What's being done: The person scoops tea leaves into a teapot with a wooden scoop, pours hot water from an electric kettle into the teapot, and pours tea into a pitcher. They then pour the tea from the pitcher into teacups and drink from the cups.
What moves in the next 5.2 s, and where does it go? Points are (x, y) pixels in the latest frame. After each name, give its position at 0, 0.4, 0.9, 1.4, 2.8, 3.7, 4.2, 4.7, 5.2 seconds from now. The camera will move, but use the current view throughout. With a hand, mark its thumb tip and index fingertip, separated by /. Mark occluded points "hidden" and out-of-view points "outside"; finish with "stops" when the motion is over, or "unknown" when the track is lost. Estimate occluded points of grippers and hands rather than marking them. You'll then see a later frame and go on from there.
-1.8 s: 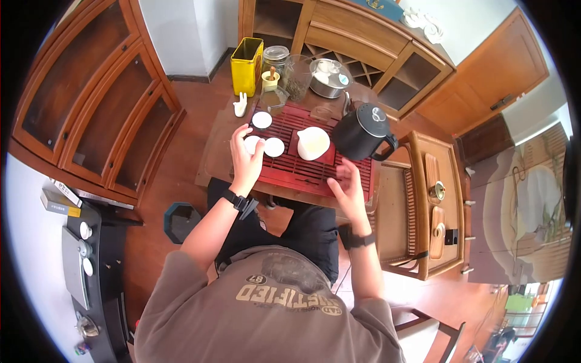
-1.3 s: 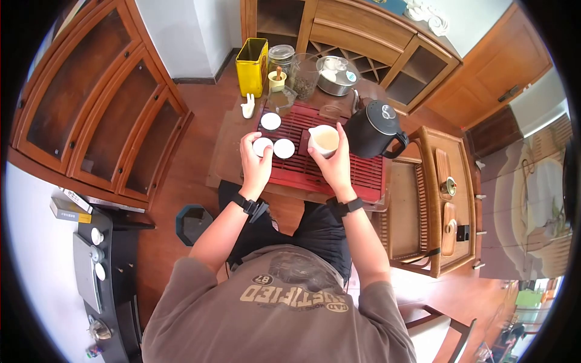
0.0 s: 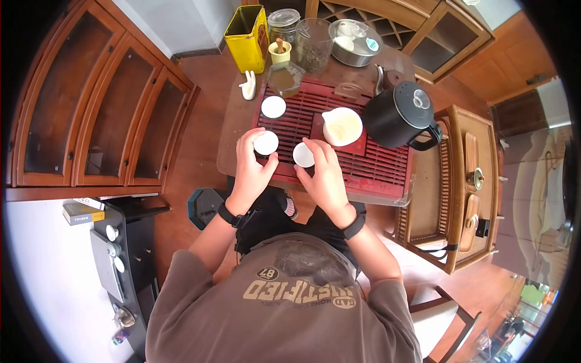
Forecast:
wooden tea scoop: (280, 45) (280, 45) (280, 45) (280, 45) (273, 17) (389, 173) (391, 181) (385, 186) (385, 187)
left hand: (272, 155)/(263, 132) (282, 156)/(276, 133) (257, 113)/(247, 96) (244, 95)/(244, 86) (256, 4)/outside (378, 76)/(380, 64) (319, 43)/(318, 44) (309, 30)/(316, 29) (284, 20)/(284, 17)
right hand: (300, 168)/(306, 139) (310, 175)/(321, 151) (363, 167)/(370, 161) (364, 164)/(370, 160) (364, 166)/(371, 160) (380, 172)/(376, 174) (382, 185)/(380, 176) (375, 192)/(375, 181) (377, 192)/(376, 184)

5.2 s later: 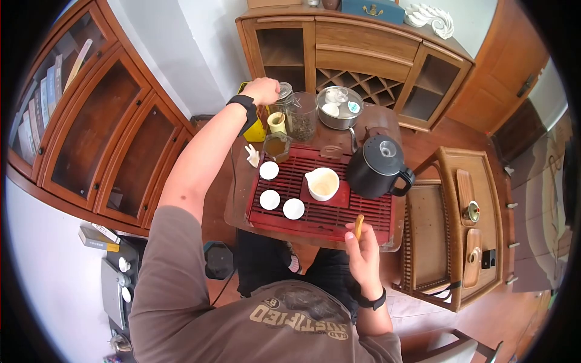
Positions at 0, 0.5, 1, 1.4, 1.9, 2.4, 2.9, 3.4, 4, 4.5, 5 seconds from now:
wooden tea scoop: (358, 230) (359, 235) (364, 235) (364, 238) (377, 216) (351, 233) (340, 252) (386, 270) (315, 248) (309, 252) (316, 252)
open glass jar of tea leaves: (302, 117) (302, 117) (301, 116) (313, 114) (298, 110) (293, 261) (282, 259) (270, 248) (281, 252) (281, 254) (283, 243)
left hand: (275, 96)/(276, 93) (293, 103)/(294, 100) (303, 118)/(302, 117) (310, 106)/(306, 107) (294, 96)/(293, 93) (267, 265)/(274, 261) (284, 291)/(280, 205) (279, 265)/(263, 205) (281, 270)/(271, 212) (278, 270)/(269, 215) (279, 261)/(272, 207)
right hand: (348, 233)/(348, 227) (353, 228)/(346, 236) (358, 228)/(350, 236) (359, 231)/(352, 239) (345, 231)/(355, 226) (287, 261)/(325, 205) (289, 285)/(322, 258) (397, 273)/(394, 258) (307, 270)/(313, 247) (305, 292)/(316, 269) (321, 252)/(325, 244)

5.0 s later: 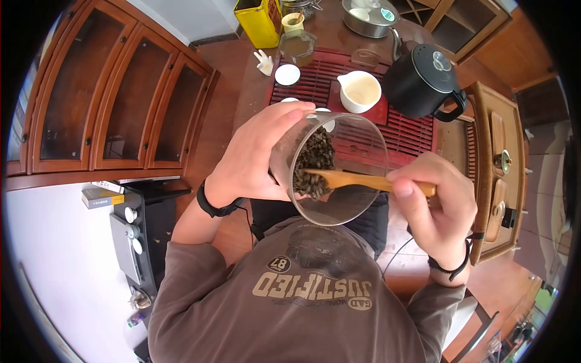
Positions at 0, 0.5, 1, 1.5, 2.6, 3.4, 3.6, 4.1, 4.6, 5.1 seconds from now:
wooden tea scoop: (365, 181) (371, 180) (406, 301) (363, 209) (354, 166) (384, 206) (403, 268) (386, 205) (357, 153) (345, 109)
open glass jar of tea leaves: (330, 167) (332, 179) (321, 250) (326, 230) (329, 188) (327, 205) (328, 241) (327, 215) (324, 153) (300, 112)
left hand: (310, 193)/(308, 108) (312, 210)/(307, 122) (307, 258)/(276, 182) (307, 244)/(297, 155) (310, 207)/(312, 134) (302, 227)/(297, 140) (303, 249)/(296, 169) (306, 241)/(299, 148) (314, 214)/(290, 113) (313, 169)/(263, 64)
right hand: (388, 184)/(395, 171) (432, 152)/(416, 156) (525, 228)/(503, 237) (401, 256)/(420, 222) (361, 199)/(366, 175) (473, 156)/(448, 166) (520, 186)/(493, 207) (430, 237)/(438, 214) (401, 182)/(425, 139) (343, 182)/(331, 149)

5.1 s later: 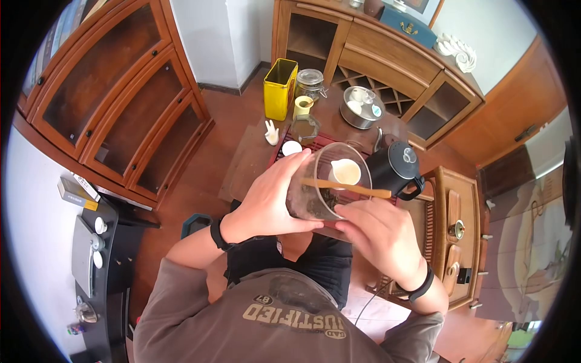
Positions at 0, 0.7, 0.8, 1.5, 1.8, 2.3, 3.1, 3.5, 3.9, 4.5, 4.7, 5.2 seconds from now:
wooden tea scoop: (346, 187) (361, 74) (354, 81) hidden hidden hidden (325, 85) (306, 100) stops
open glass jar of tea leaves: (329, 185) (354, 74) (352, 81) (329, 104) stops
left hand: (317, 222)/(307, 149) (237, 164)/(223, 132) (228, 171)/(217, 145) (235, 190)/(232, 174) (242, 190)/(243, 178) (247, 197)/(248, 185) (249, 181)/(249, 171) (245, 186)/(245, 176) (254, 163)/(256, 157) (292, 112)/(302, 109) (291, 114)/(302, 107) (271, 120)/(277, 110)
right hand: (343, 228)/(342, 207) (363, 79)/(368, 80) (356, 80)/(362, 81) (327, 103)/(331, 103) (333, 91)/(335, 90) (332, 97)/(334, 95) (333, 68)/(333, 69) (316, 83)/(315, 81) (324, 83)/(325, 75) (388, 211)/(385, 205) (395, 220)/(393, 214) (435, 225)/(434, 218)

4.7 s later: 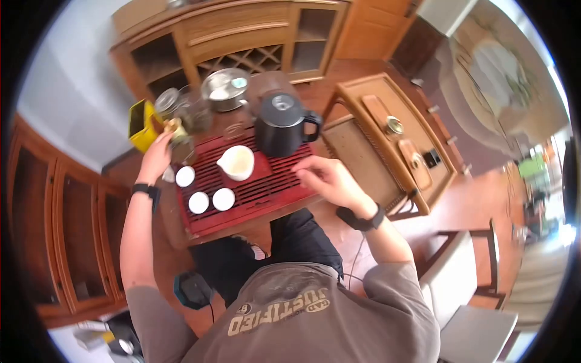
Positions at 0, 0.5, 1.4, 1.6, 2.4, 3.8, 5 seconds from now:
green patterned gaiwan bowl: (392, 127) (392, 127) (393, 125) (392, 125) (386, 122) (269, 185) (269, 185)
green gaiwan lid with red knob: (395, 124) (395, 124) (395, 122) (394, 123) (392, 116) (289, 164) (270, 183)
left hand: (166, 147)/(171, 134) (150, 169)/(150, 156) (162, 230)/(153, 222) (168, 232)/(158, 224) (178, 236)/(165, 226) (268, 220)/(264, 204) (264, 210)/(264, 201)
right hand: (301, 174)/(296, 170) (350, 147)/(344, 141) (387, 125)/(403, 118) (386, 127)/(400, 122) (386, 125)/(390, 111) (293, 162)/(291, 156) (273, 188)/(272, 176)

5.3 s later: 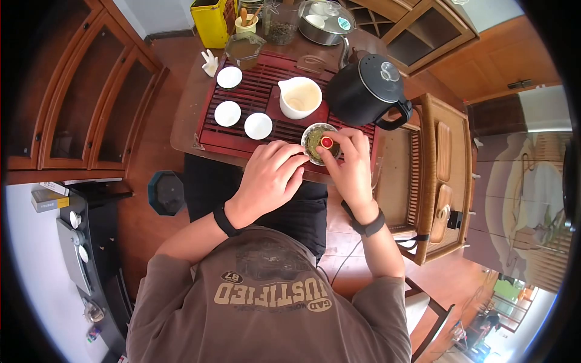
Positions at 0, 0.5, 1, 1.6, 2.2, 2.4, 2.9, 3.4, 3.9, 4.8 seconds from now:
green patterned gaiwan bowl: (320, 144) (321, 145) (428, 168) (451, 170) stops
green gaiwan lid with red knob: (322, 143) (323, 145) (435, 168) (455, 168) stops
glass tea strainer: (443, 213) (443, 213) (443, 213) (443, 213) (443, 213) (443, 213) (444, 212) (447, 206) (454, 197) (326, 170)
left hand: (299, 170)/(305, 160) (293, 174)/(295, 164) (299, 185)/(303, 173) (298, 191)/(306, 178) (304, 191)/(313, 182) (304, 192)/(313, 184) unknown
right hand: (320, 152)/(330, 132) (313, 164)/(323, 130) (423, 180)/(442, 159) (448, 163)/(462, 168) (461, 200)/(468, 200) (448, 211)/(458, 209) (442, 208)/(453, 206) (442, 211)/(446, 211) (457, 207)/(456, 206) (340, 186)/(336, 186)

